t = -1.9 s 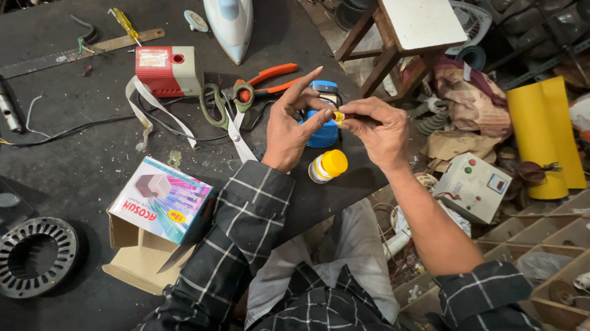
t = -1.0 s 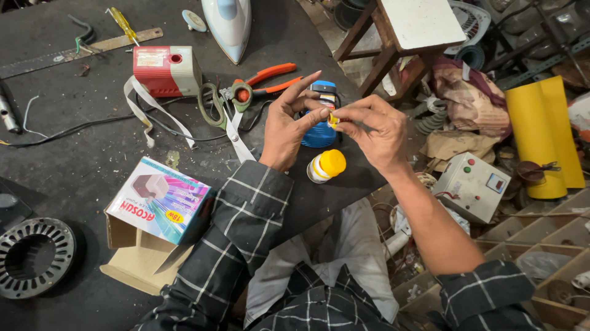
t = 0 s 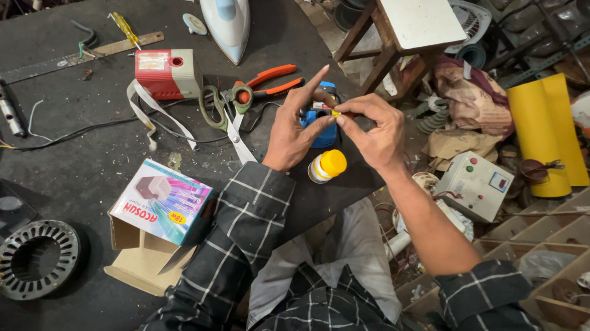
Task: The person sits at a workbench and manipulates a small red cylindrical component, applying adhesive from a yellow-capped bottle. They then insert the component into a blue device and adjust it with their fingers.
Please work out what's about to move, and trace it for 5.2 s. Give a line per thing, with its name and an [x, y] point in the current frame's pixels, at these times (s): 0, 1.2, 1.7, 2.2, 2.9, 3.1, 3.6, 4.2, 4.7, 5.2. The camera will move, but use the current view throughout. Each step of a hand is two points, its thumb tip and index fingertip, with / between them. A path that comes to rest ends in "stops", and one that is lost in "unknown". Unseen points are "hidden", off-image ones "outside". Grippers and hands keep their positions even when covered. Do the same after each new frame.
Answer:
small red nozzle with yellow end: [337, 114] [339, 110] [332, 109] [329, 111] [323, 114] stops
left hand: [333, 123]/[325, 68] [329, 120]/[321, 67] [311, 104]/[305, 67] [309, 104]/[306, 69] [306, 105]/[303, 70] [306, 106]/[303, 70] [302, 105]/[301, 67] [302, 97]/[299, 69] [290, 83]/[302, 66] [288, 84]/[300, 68]
right hand: [339, 118]/[340, 107] [338, 117]/[344, 100] [331, 116]/[335, 97] [329, 117]/[325, 99] [322, 120]/[317, 106] [321, 122]/[316, 107] [322, 120]/[310, 103] [319, 119]/[313, 105] [332, 118]/[320, 101] [334, 112]/[328, 97]

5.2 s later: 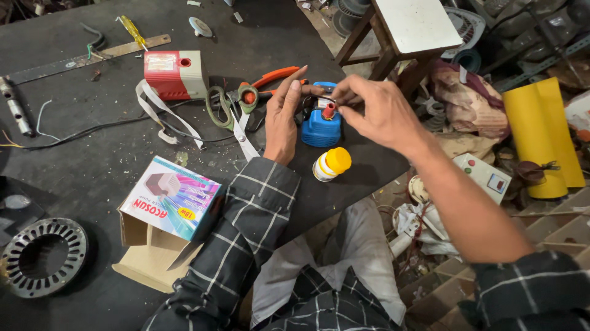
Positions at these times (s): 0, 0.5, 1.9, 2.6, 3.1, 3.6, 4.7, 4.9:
small red nozzle with yellow end: [329, 111] [330, 111] [329, 110] [328, 111] [326, 112] [331, 115] [352, 100] [351, 100]
blue and black water pump: [322, 117] [323, 116] [324, 116] [325, 116] [323, 115] [324, 115] [328, 104] [329, 104]
left hand: [294, 83]/[306, 69] [299, 86]/[308, 69] [325, 103]/[312, 68] [329, 109]/[315, 67] [329, 138]/[305, 61] [334, 134]/[300, 57] [332, 131]/[304, 57] [333, 134]/[305, 56]
right hand: [340, 110]/[334, 95] [342, 124]/[336, 115] [350, 121]/[340, 114] [353, 154]/[351, 132] [361, 145]/[357, 124] [333, 116]/[333, 100] [359, 97]/[355, 91] [360, 98]/[355, 92]

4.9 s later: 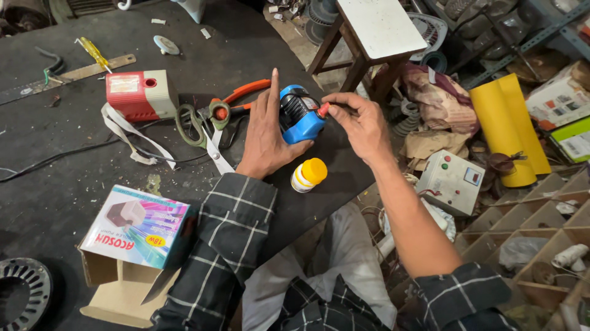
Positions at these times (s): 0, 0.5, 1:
small red nozzle with yellow end: [324, 109] [323, 114] [312, 117]
right hand: [330, 108]/[326, 102] [329, 111]/[326, 103] [309, 122]/[313, 103]

